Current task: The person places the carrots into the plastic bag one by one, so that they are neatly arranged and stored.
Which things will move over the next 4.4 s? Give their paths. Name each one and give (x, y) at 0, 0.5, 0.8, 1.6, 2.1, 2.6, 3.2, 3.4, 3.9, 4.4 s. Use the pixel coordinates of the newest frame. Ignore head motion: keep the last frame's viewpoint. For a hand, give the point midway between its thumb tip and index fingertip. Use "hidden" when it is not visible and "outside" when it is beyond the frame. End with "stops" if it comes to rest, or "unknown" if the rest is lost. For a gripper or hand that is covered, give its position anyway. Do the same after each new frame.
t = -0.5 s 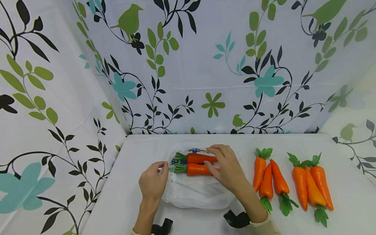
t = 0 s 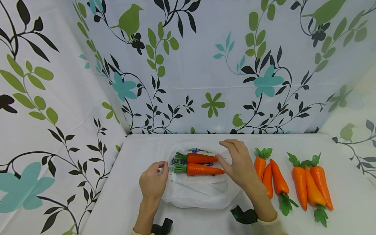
right hand: (215, 150) (225, 149) (232, 149) (254, 145) (257, 150) (258, 154) (257, 159) (255, 161) (254, 162) (253, 157)

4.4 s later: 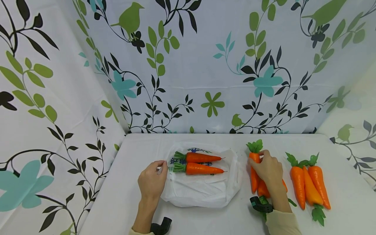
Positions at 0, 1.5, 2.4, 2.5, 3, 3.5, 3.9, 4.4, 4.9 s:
orange carrot with broad green leaves: (254, 171) (256, 162) (251, 157) (250, 156) (243, 155) (230, 159) (219, 163) (210, 167) (203, 171)
right hand: (252, 157) (251, 147) (245, 144) (244, 144) (235, 147) (221, 153) (208, 158) (199, 164) (195, 169)

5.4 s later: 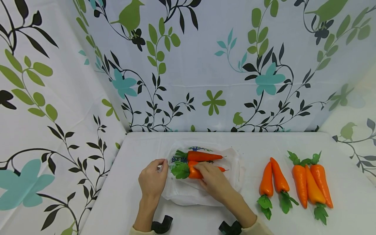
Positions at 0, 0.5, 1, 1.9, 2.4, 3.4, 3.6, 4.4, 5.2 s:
right hand: (193, 173) (190, 176) (190, 177) (191, 176) (192, 176) (191, 174) (192, 171) (206, 161) (227, 150)

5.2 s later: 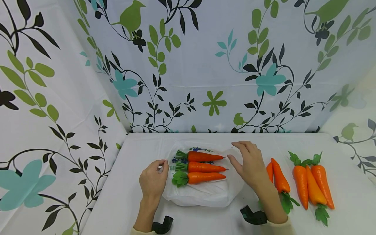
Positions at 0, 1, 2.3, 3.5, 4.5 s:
right hand: (227, 151) (260, 144) (281, 154) (295, 167) (290, 170)

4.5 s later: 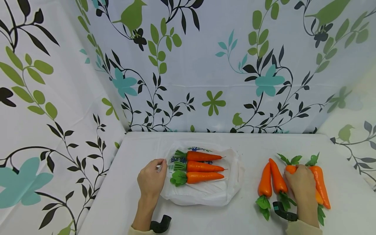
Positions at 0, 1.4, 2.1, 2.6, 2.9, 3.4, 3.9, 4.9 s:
orange carrot with thin green leaves: (294, 180) (289, 172) (281, 165) (277, 164) (273, 163) (266, 161) (255, 160) (227, 167)
right hand: (288, 170) (281, 161) (273, 154) (268, 152) (264, 150) (255, 150) (242, 151) (212, 162)

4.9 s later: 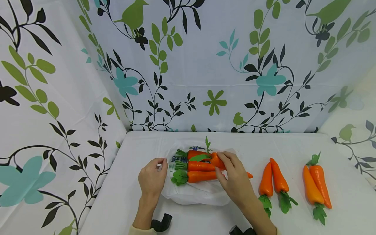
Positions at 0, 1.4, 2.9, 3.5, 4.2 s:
orange carrot with thin green leaves: (229, 166) (204, 179) (203, 187) stops
right hand: (213, 161) (188, 180) (188, 188) stops

